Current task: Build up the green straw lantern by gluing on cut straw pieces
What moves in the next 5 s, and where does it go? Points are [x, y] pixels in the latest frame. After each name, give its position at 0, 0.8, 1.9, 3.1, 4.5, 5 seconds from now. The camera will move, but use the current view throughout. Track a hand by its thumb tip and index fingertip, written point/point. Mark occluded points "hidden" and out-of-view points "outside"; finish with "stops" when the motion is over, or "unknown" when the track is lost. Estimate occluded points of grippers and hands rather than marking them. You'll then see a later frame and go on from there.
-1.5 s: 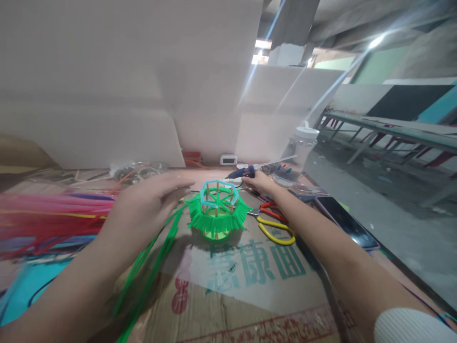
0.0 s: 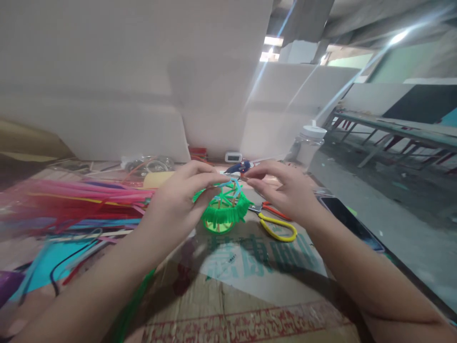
left hand: [217, 186]/[229, 180] [218, 193]/[230, 182] [214, 196]/[215, 199] [224, 198]/[226, 187] [224, 198]/[225, 195] [223, 199]/[227, 197]
right hand: [248, 178]/[245, 178] [235, 191]/[237, 193] [231, 194]/[231, 199] [292, 166]/[295, 167] [231, 204]/[228, 207] [232, 204]/[229, 207]

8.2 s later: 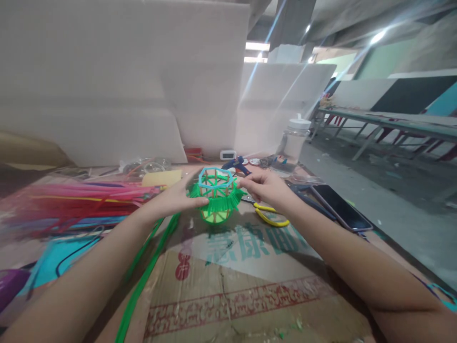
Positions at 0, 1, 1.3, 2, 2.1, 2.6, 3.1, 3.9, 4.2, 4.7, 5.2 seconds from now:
green straw lantern with blue rim: [216, 195] [216, 196] [219, 198] [225, 204] [225, 205] [231, 207] [231, 207] [218, 196] stops
left hand: [211, 200]/[210, 170] [213, 202]/[213, 172] [210, 211]/[213, 169] [213, 222]/[219, 173] [214, 223]/[220, 173] [222, 228]/[230, 179] [220, 223]/[229, 179] [211, 203]/[211, 169] [214, 206]/[215, 169] [220, 209]/[222, 172] [217, 208]/[220, 171]
right hand: [237, 182]/[238, 191] [244, 174]/[249, 179] [272, 145]/[274, 163] [242, 185]/[242, 189] [249, 175]/[249, 182] [243, 215]/[241, 214] [248, 193]/[252, 204] [264, 157]/[270, 173] [248, 179]/[255, 183] [232, 195]/[230, 197] [238, 189]/[237, 189]

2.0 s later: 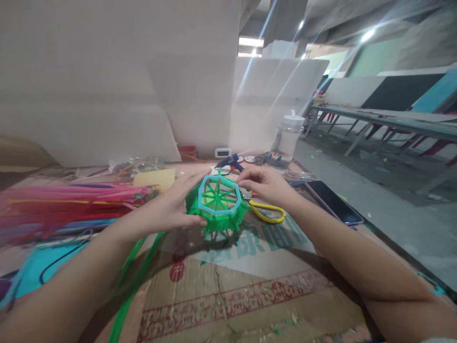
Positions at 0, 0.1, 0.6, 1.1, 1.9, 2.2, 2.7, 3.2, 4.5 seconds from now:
green straw lantern with blue rim: [219, 203] [219, 203] [225, 206] [225, 205] [211, 195] stops
left hand: [207, 221]/[212, 171] [208, 222]/[213, 171] [216, 227]/[224, 177] [214, 222]/[223, 177] [205, 202]/[204, 167] [208, 205]/[208, 168] [214, 208]/[216, 170] [212, 207]/[213, 169] [206, 193]/[213, 184]
right hand: [236, 183]/[236, 187] [243, 172]/[244, 180] [237, 213]/[236, 212] [242, 191]/[245, 202] [258, 154]/[265, 170] [242, 177]/[249, 181] [226, 193]/[224, 195] [232, 187]/[230, 187] [216, 193]/[213, 195]

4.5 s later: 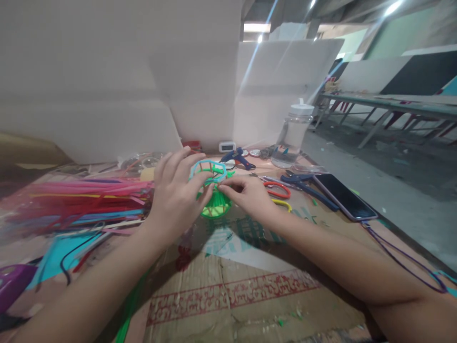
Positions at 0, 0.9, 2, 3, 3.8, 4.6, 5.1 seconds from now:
green straw lantern with blue rim: [213, 190] [214, 191] [212, 188] [235, 174] [239, 177] [228, 179] [223, 182]
left hand: [208, 187]/[215, 178] [209, 185]/[211, 182] [202, 174]/[201, 154] [222, 205]/[211, 158] [223, 209]/[212, 163] [213, 222]/[204, 153] [207, 223]/[203, 151]
right hand: [219, 187]/[217, 190] [219, 188]/[216, 189] [221, 184]/[219, 188] [245, 174]/[242, 165] [248, 171]/[249, 174] [247, 184]/[240, 185] [243, 191]/[234, 190]

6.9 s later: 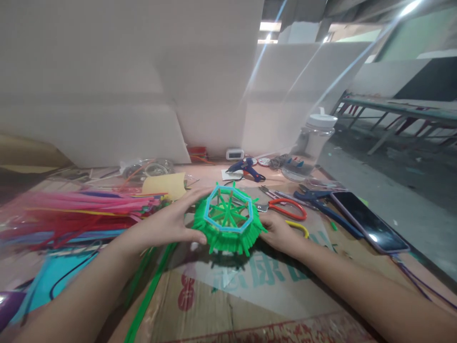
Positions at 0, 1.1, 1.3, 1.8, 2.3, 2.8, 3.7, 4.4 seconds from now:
green straw lantern with blue rim: [228, 219] [221, 211] [224, 213] [222, 209] [225, 210] [231, 210] stops
left hand: [209, 242]/[214, 188] [206, 217]/[207, 220] [207, 221]/[207, 224] [212, 219]/[210, 212] [199, 231]/[201, 219] [165, 222]/[173, 216] [173, 230]/[170, 232] [140, 233]/[138, 229]
right hand: [244, 231]/[249, 242] [244, 210]/[242, 208] [242, 213]/[238, 211] [240, 217]/[237, 218] [244, 215]/[239, 217] [249, 210]/[241, 206] [266, 205]/[261, 203] [193, 298]/[194, 300]

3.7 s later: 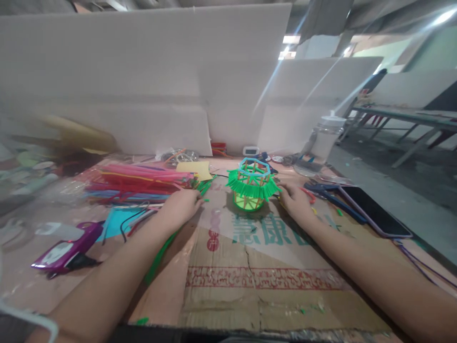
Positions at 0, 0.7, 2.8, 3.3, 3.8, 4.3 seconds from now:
light blue straw: hidden hidden [216, 165] [276, 133] [269, 139] [300, 134]
left hand: [202, 200]/[198, 203] [177, 199]/[175, 197] [218, 157]/[222, 134] [219, 125]/[221, 132] [252, 138]/[261, 134] [237, 162]/[231, 147]
right hand: [279, 188]/[274, 188] [226, 229]/[224, 235] [327, 177]/[326, 183] [340, 143]/[338, 142] [280, 160]/[276, 134] [311, 150]/[299, 142]

